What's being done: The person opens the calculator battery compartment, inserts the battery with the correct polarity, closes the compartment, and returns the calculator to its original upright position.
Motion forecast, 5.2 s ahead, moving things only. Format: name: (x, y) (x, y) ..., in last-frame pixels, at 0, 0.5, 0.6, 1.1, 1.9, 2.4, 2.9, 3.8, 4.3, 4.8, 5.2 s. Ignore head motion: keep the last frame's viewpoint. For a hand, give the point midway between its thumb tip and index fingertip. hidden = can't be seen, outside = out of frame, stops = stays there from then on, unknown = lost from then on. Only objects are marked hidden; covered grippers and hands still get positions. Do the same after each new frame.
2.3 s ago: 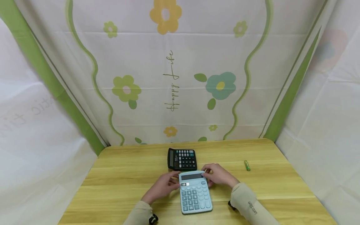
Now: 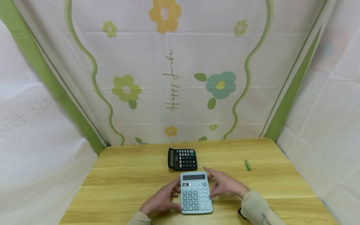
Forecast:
left hand: (181, 193) (182, 196) (182, 196) (182, 194) (186, 189) (189, 188) (192, 188) (196, 190) (197, 191) (196, 193) (195, 196)
right hand: (206, 184) (206, 192) (206, 192) (206, 193) (205, 194) (204, 193) (201, 189) (199, 180) (202, 180) (204, 180) (207, 182)

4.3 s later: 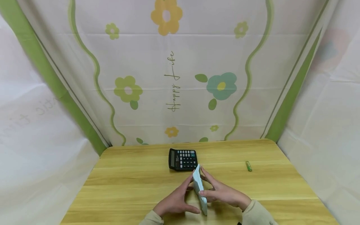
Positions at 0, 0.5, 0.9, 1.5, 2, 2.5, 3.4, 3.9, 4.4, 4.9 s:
light blue calculator: (200, 189) (201, 190) (199, 191) (199, 193) (200, 196) stops
right hand: (202, 180) (204, 181) (207, 182) (209, 188) (209, 195) (211, 200) (203, 187) (197, 189) (201, 190) (201, 190)

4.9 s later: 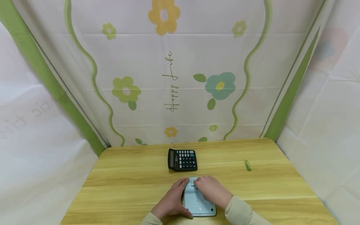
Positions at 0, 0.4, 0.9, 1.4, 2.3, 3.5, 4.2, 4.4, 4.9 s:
light blue battery cover: (196, 183) (196, 181) (196, 180) (196, 179) (217, 168) (220, 178) stops
right hand: (200, 191) (197, 188) (196, 186) (198, 182) (219, 168) (222, 180) (223, 178) (228, 170) (247, 157)

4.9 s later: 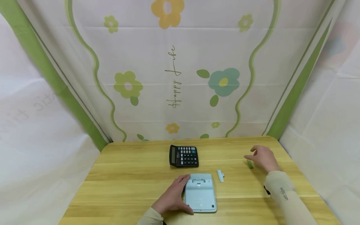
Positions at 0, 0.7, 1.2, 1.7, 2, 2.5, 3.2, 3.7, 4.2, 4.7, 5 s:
green battery: (250, 164) (251, 164) (250, 165) (231, 160) (227, 160) (227, 160) (226, 156) (228, 157) (217, 163) (199, 175) (195, 180)
right hand: (250, 155) (255, 164) (251, 165) (232, 165) (227, 164) (226, 163) (226, 155) (228, 154) (217, 161) (197, 176) (193, 180)

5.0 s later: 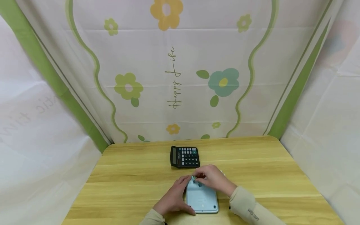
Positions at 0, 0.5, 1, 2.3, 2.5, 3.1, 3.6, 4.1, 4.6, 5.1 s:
light blue battery cover: (222, 176) (222, 176) (222, 176) (222, 176) (222, 176) (222, 176) (222, 176) (223, 176) (223, 176) (216, 170)
right hand: (194, 181) (194, 184) (194, 186) (197, 188) (199, 187) (204, 183) (226, 169) (225, 175) (226, 176) (217, 171)

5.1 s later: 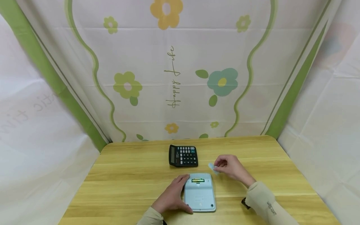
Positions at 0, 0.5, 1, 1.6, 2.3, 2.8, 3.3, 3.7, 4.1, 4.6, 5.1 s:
light blue battery cover: (214, 169) (211, 164) (206, 168) (198, 177) (198, 178) (197, 179) stops
right hand: (215, 170) (214, 167) (206, 171) (197, 181) (195, 185) (197, 186) (197, 185) (197, 186) (198, 187) (199, 187) (210, 183)

